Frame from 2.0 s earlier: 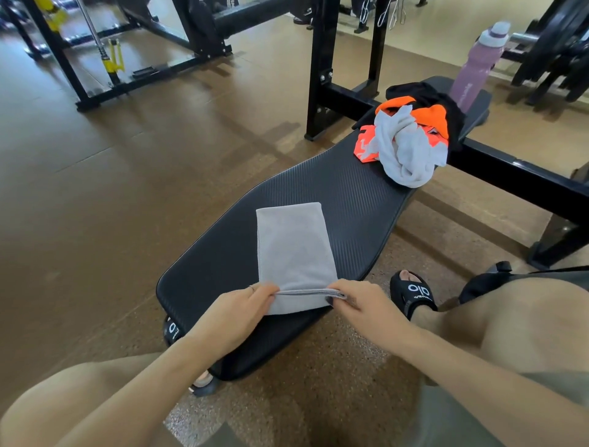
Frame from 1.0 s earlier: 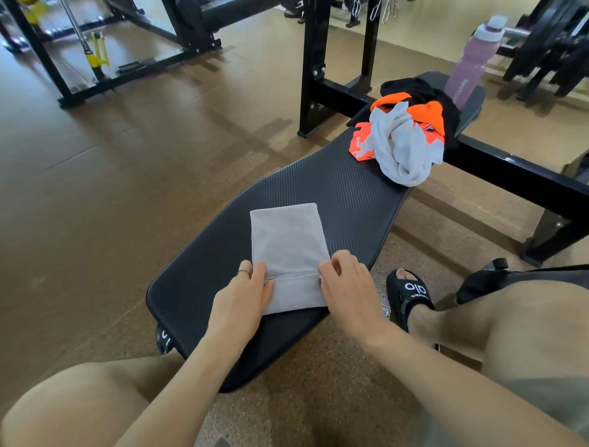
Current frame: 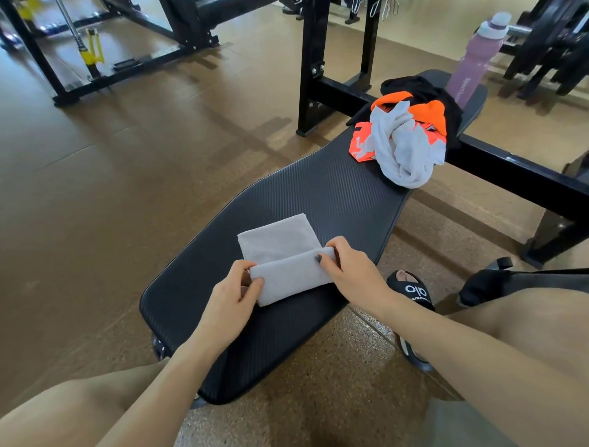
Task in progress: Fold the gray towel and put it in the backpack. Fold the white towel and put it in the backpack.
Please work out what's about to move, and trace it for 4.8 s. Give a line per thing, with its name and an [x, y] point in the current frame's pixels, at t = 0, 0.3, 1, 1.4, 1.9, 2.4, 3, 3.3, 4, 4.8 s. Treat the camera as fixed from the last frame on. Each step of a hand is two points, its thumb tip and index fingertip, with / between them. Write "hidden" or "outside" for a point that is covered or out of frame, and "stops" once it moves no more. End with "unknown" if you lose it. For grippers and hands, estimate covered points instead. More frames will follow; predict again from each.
gray towel: [285, 261] [283, 259] [278, 253] [289, 281] [286, 299] [422, 246] [576, 377] [543, 335] [522, 359] hidden
left hand: [260, 278]/[260, 271] [260, 277]/[258, 274] [290, 296]/[277, 280] [273, 294]/[265, 296] [269, 296]/[261, 287] [421, 266]/[423, 243] [557, 393]/[536, 345] [551, 412]/[538, 392] [547, 363]/[536, 369] [383, 196]/[383, 192]
right hand: [319, 254]/[326, 257] [313, 247]/[328, 252] [304, 275]/[310, 266] [320, 286]/[315, 282] [308, 271]/[306, 260] [424, 234]/[417, 234] outside [565, 360]/[558, 331] [538, 372]/[531, 350] [412, 174]/[428, 156]

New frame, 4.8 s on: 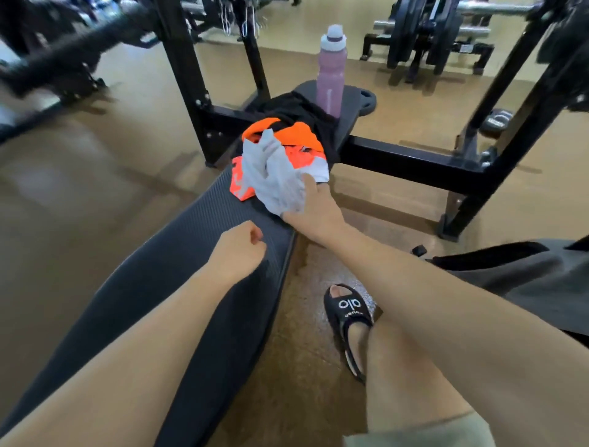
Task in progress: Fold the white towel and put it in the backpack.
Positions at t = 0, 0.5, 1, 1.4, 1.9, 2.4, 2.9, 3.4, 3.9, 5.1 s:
white towel: [274, 175] [256, 198] [241, 327] outside outside [171, 421] [193, 351] [201, 421] [191, 416] [212, 354]
left hand: [258, 242]/[260, 237] [260, 271]/[246, 243] [202, 376]/[184, 394] [153, 387]/[104, 445] [116, 428]/[76, 431] [87, 367]/[72, 377] outside [119, 363]/[104, 380] [141, 383]/[128, 358] [119, 418]/outside
right hand: [282, 210]/[298, 184] [245, 235]/[248, 238] [278, 235]/[270, 238] [261, 279]/[295, 243] [153, 405]/[147, 394] [184, 337]/[184, 345] [210, 259]/[214, 269] [151, 344]/[133, 363] [154, 334]/[148, 342] [232, 224]/[224, 225]

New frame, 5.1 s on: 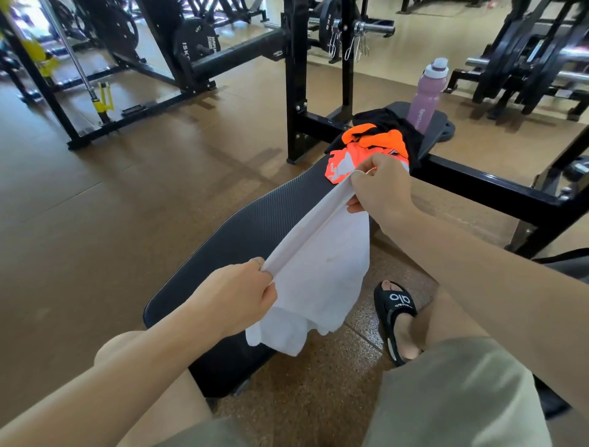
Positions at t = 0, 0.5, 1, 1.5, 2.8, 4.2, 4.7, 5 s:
white towel: [318, 269] [274, 307] [275, 309] [273, 310] [293, 307] [308, 285] [319, 259] [328, 242]
left hand: [274, 274]/[260, 294] [281, 252]/[262, 261] [278, 258]/[261, 265] [260, 249]/[277, 235] [309, 271]/[287, 245] [292, 243]/[294, 237] [298, 256]/[301, 243] [290, 259]/[293, 263]
right hand: [364, 175]/[357, 175] [309, 257]/[296, 240] [280, 254]/[274, 251] [286, 260]/[276, 263] [293, 238]/[294, 244] [297, 220]/[301, 224] [300, 187]/[295, 186] [339, 150]/[335, 150]

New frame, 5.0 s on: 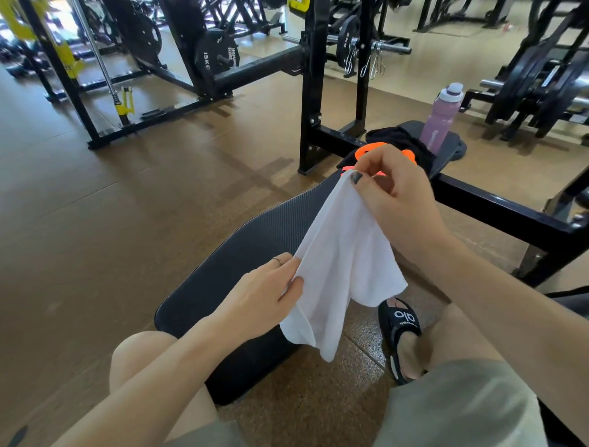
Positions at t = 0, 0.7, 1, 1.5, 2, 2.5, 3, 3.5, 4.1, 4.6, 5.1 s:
white towel: [341, 261] [302, 239] [297, 247] [291, 250] [288, 251] [285, 254] [284, 257] [284, 258] [281, 255] [266, 186] [281, 263]
left hand: [302, 274]/[304, 277] [225, 224]/[216, 234] [220, 224]/[206, 235] [212, 216]/[216, 216] [197, 218]/[206, 216] [193, 218]/[200, 216] [192, 214]/[200, 214] [189, 217]/[199, 216] [181, 224]/[184, 224] [173, 199]/[177, 191] [221, 330]/[233, 322]
right hand: [357, 175]/[354, 176] [392, 181]/[389, 180] [394, 195]/[378, 191] [373, 200]/[370, 202] [373, 205]/[360, 195] [372, 213]/[375, 218] [376, 220]/[361, 223] [374, 215]/[372, 221] [366, 200]/[361, 212] [350, 179]/[348, 183] [364, 303]/[353, 292]

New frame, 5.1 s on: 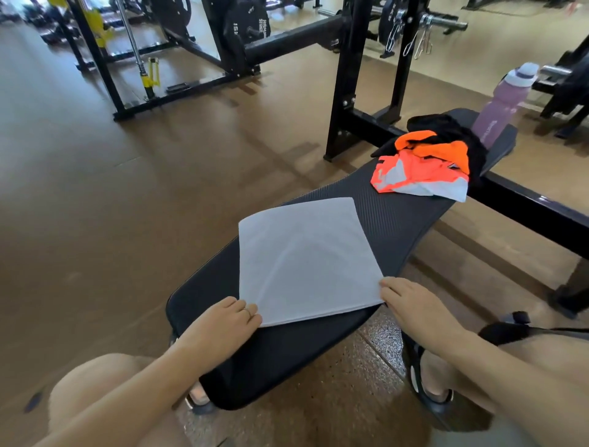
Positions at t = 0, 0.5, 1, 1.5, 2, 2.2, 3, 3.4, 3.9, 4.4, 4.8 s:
white towel: [306, 261] [303, 269] [307, 269] [307, 269] [307, 269] [307, 269] [307, 269] [307, 269] [307, 271] [332, 268] [316, 275]
left hand: [235, 328]/[248, 321] [281, 316]/[267, 306] [308, 318]/[296, 287] [290, 339]/[297, 333] [299, 336]/[296, 330] [302, 334]/[296, 332] [301, 271]/[286, 243] [287, 262]/[272, 239] [364, 331]/[377, 322] [369, 324]/[358, 330] [288, 303]/[274, 314]
right hand: [395, 313]/[384, 301] [388, 307]/[368, 296] [333, 284]/[335, 257] [345, 319]/[339, 322] [346, 323]/[338, 318] [343, 326]/[335, 320] [314, 238]/[317, 216] [350, 213]/[355, 201] [351, 211]/[352, 209] [403, 230]/[396, 225] [374, 223]/[371, 227]

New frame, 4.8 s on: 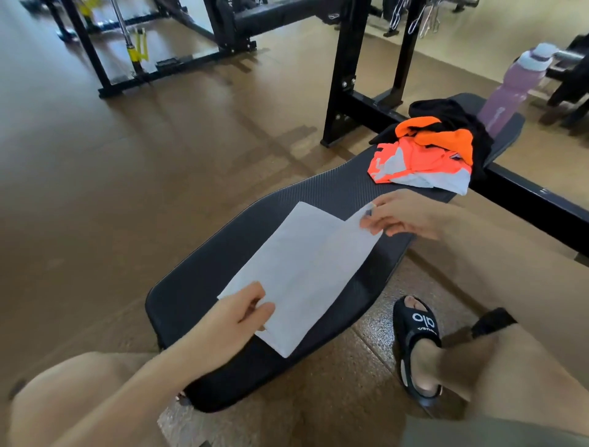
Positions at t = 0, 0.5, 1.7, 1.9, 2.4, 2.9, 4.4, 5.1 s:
white towel: [304, 275] [288, 266] [282, 269] [283, 270] [285, 271] [289, 267] [282, 293] [284, 274]
left hand: [272, 304]/[257, 316] [237, 293]/[222, 292] [233, 285]/[227, 288] [225, 277]/[222, 291] [225, 276]/[224, 275] [245, 285]/[260, 247] [234, 343]/[246, 335] [257, 298]/[239, 315]
right hand: [369, 217]/[366, 221] [311, 197]/[317, 208] [306, 197]/[311, 206] [306, 196]/[311, 205] [304, 196]/[311, 203] [283, 265]/[293, 237] [311, 358]/[288, 345] [314, 288]/[323, 301]

